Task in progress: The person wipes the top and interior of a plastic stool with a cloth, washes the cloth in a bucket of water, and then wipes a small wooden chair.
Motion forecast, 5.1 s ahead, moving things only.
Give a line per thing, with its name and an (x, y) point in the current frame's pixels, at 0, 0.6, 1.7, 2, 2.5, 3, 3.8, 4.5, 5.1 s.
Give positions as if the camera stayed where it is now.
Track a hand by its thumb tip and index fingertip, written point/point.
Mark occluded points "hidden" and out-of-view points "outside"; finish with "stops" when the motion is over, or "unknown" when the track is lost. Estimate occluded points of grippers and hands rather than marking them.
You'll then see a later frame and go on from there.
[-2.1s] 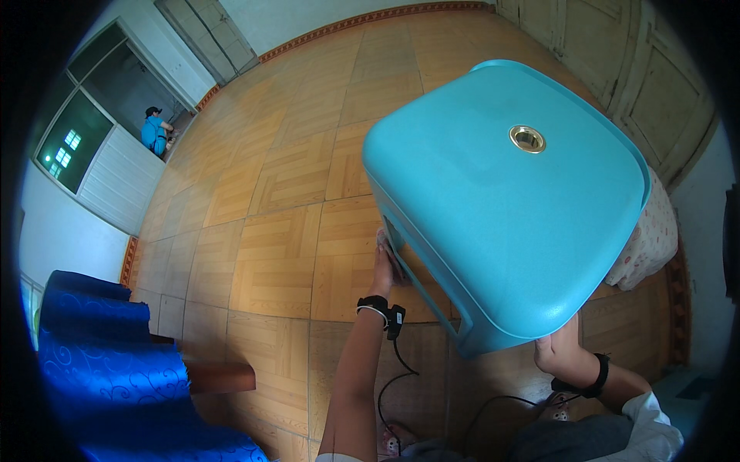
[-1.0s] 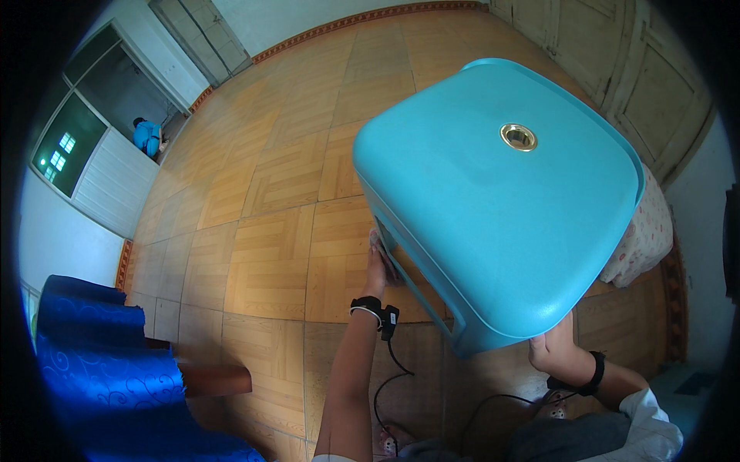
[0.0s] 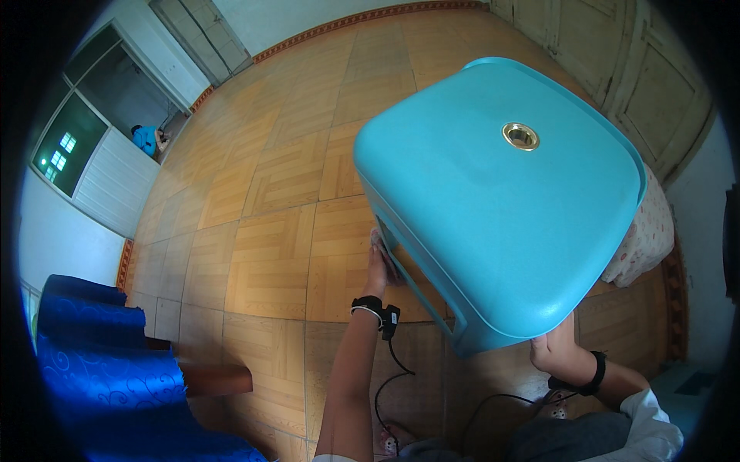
turquoise plastic stool: (495, 202) (496, 201) (503, 201) (508, 207) (511, 125) (501, 202) (488, 197) stops
pink and grey checked cloth: (386, 256) (369, 254) (459, 111) (469, 118) (562, 222) (441, 111) (308, 383) outside (162, 279)
left hand: (372, 242)/(382, 239) (341, 245)/(356, 240) (449, 140)/(446, 101) (469, 164)/(475, 119) (533, 280)/(569, 216) (424, 115)/(421, 90) (301, 402)/(293, 381) outside (151, 274)/(159, 279)
right hand: (529, 326)/(524, 320) (522, 332)/(519, 323) (503, 336)/(521, 337) (503, 336)/(519, 335) (509, 343)/(504, 315) (507, 342)/(512, 326) (584, 359)/(584, 351) unknown

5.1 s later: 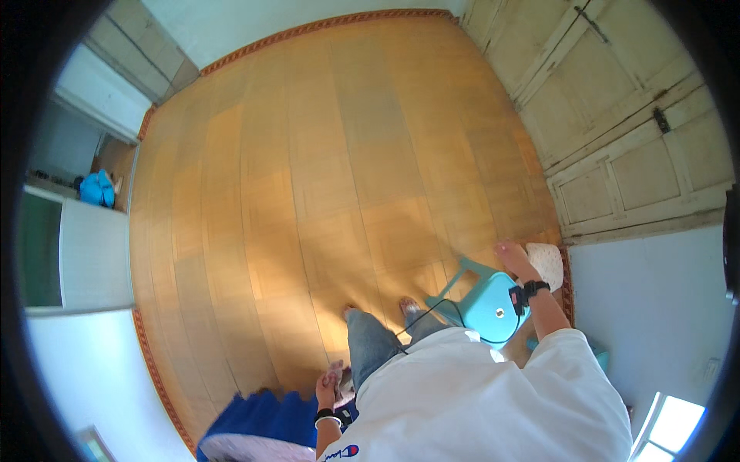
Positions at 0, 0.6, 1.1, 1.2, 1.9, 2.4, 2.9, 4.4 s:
pink and grey checked cloth: (340, 379) (228, 274) (200, 209) (186, 208) (233, 81) (202, 81) (176, 83) (147, 165)
striped mesh door curtain: (141, 49) (141, 49) (141, 49) (141, 49) (141, 49) (141, 49) (141, 49) (173, 17)
left hand: (334, 381)/(332, 379) (229, 273)/(232, 268) (193, 205)/(195, 207) (188, 206)/(190, 209) (228, 83)/(238, 76) (170, 115)/(172, 116) (174, 83)/(183, 77) (177, 1)/outside
right hand: (493, 243)/(492, 247) (394, 357)/(392, 362) (310, 100)/(316, 102) (288, 83)/(295, 85) (180, 261)/(182, 263) (130, 219)/(129, 214) (153, 146)/(161, 153) (146, 169)/(152, 168)

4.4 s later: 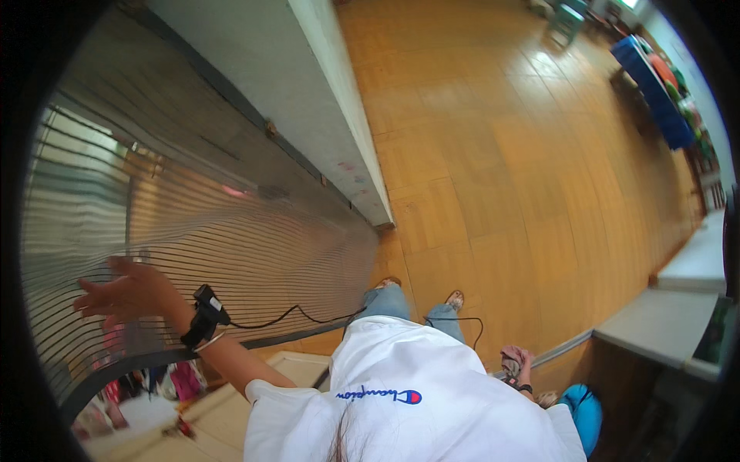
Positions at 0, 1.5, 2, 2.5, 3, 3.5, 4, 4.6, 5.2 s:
pink and grey checked cloth: (511, 365) (472, 375) (462, 378) (338, 370) (384, 309) (406, 188) (393, 190) (386, 197) (415, 130)
striped mesh door curtain: (214, 231) hidden (597, 265) stops
right hand: (529, 352)/(517, 350) (485, 383)/(476, 371) (480, 383)/(474, 376) (357, 376)/(347, 360) (410, 318)/(410, 302) (410, 203)/(421, 195) (395, 218)/(400, 228) (398, 202)/(400, 202) (436, 127)/(436, 135)

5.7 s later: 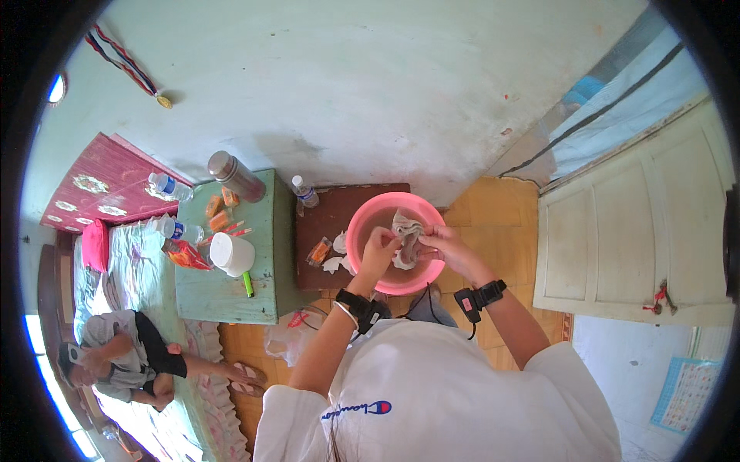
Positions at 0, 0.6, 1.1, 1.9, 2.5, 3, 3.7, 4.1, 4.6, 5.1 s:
pink and grey checked cloth: (406, 239) (404, 239) (400, 226) (407, 241) (404, 244) (402, 237) (405, 239) (409, 224) (420, 204) (459, 176)
left hand: (403, 239)/(398, 237) (398, 237)/(398, 239) (368, 234)/(369, 234) (418, 255)/(410, 249) (368, 239)/(369, 237) (373, 218)/(380, 216) (398, 251)/(398, 231) (374, 251)/(372, 243) (339, 224)/(342, 219) (329, 196)/(327, 189)
right hand: (422, 235)/(419, 235) (411, 225)/(411, 228) (436, 212)/(433, 212) (417, 233)/(412, 235) (443, 234)/(441, 230) (434, 236)/(435, 226) (404, 237)/(408, 232) (420, 207)/(417, 194) (478, 182)/(479, 181) (529, 156)/(515, 143)

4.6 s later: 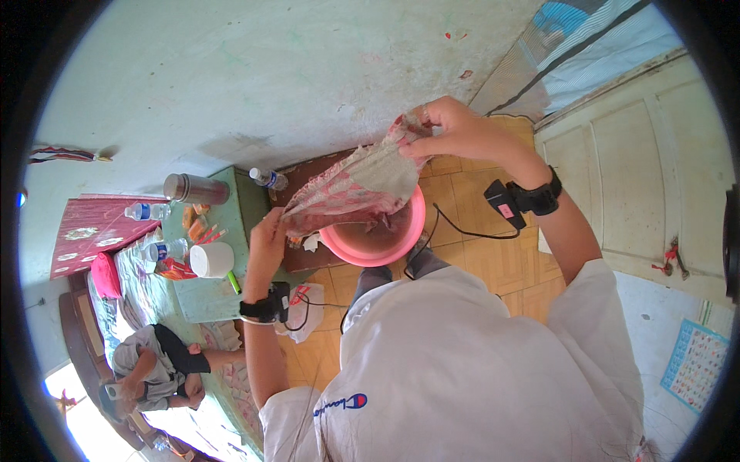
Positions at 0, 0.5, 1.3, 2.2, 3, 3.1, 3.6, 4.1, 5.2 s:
pink and grey checked cloth: (353, 185) (363, 159) (372, 212) (375, 211) (371, 218) (374, 218) (379, 229) (376, 220) (388, 237)
left hand: (282, 220)/(285, 213) (239, 215)/(237, 207) (340, 256)/(336, 252) (343, 244)/(342, 242) (357, 242)/(356, 239) (363, 238)/(357, 223) (368, 240)/(362, 225) (359, 230)/(355, 214) (370, 244)/(366, 233)
right hand: (405, 152)/(416, 146) (455, 112)/(440, 95) (425, 207)/(430, 203) (425, 206)/(428, 207) (404, 222)/(396, 209) (402, 230)/(388, 207) (399, 235)/(386, 214) (399, 225)/(385, 201) (410, 228)/(406, 222)

